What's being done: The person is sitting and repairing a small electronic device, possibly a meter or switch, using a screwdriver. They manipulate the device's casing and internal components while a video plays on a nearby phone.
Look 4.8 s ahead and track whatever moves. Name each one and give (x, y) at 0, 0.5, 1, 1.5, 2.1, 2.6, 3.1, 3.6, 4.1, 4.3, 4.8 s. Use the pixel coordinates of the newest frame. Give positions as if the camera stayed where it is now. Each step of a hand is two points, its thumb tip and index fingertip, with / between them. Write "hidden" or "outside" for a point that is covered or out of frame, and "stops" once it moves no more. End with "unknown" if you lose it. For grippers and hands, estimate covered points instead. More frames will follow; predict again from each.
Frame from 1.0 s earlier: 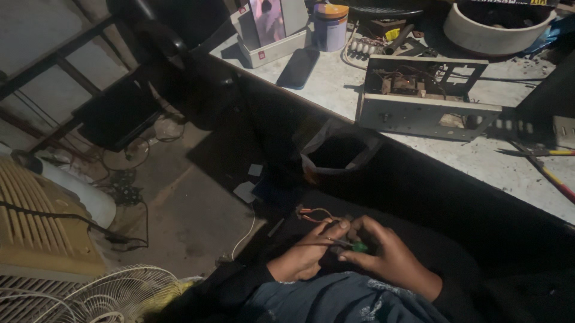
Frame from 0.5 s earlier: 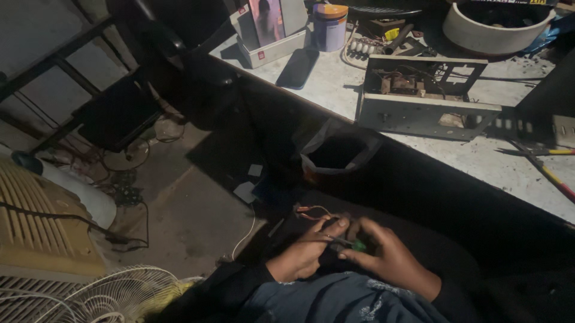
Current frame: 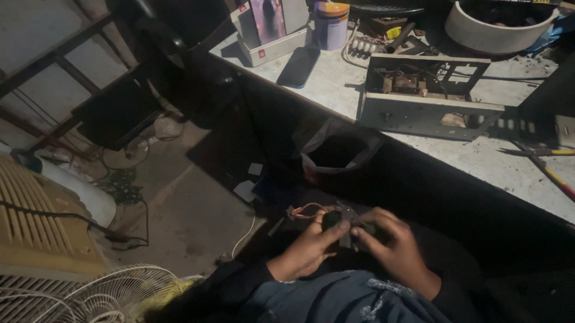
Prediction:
small dark boxy electrical component with orange wires: (341, 228) (343, 230) (339, 229) (310, 199) (301, 193) (310, 200) (314, 201) (315, 203) (304, 191) (315, 198) (334, 217)
green-handled screwdriver: (362, 228) (360, 233) (358, 215) (351, 225) (352, 225) (353, 228) (349, 234) (348, 232) (351, 230) (366, 219) (364, 221)
left hand: (343, 224)/(338, 212) (345, 229)/(340, 212) (335, 216)/(339, 211) (302, 191)/(313, 184) (284, 181)/(306, 177) (287, 181)/(318, 185) (293, 185)/(322, 188) (298, 188)/(323, 191) (311, 200)/(302, 175) (323, 213)/(306, 176) (348, 236)/(327, 198)
right hand: (357, 237)/(357, 229) (359, 243)/(358, 233) (362, 233)/(358, 216) (357, 240)/(348, 220) (359, 234)/(347, 221) (361, 232)/(346, 223) (359, 233)/(345, 228) (359, 229)/(344, 227) (359, 243)/(351, 226) (360, 238)/(360, 220) (344, 253)/(358, 212)

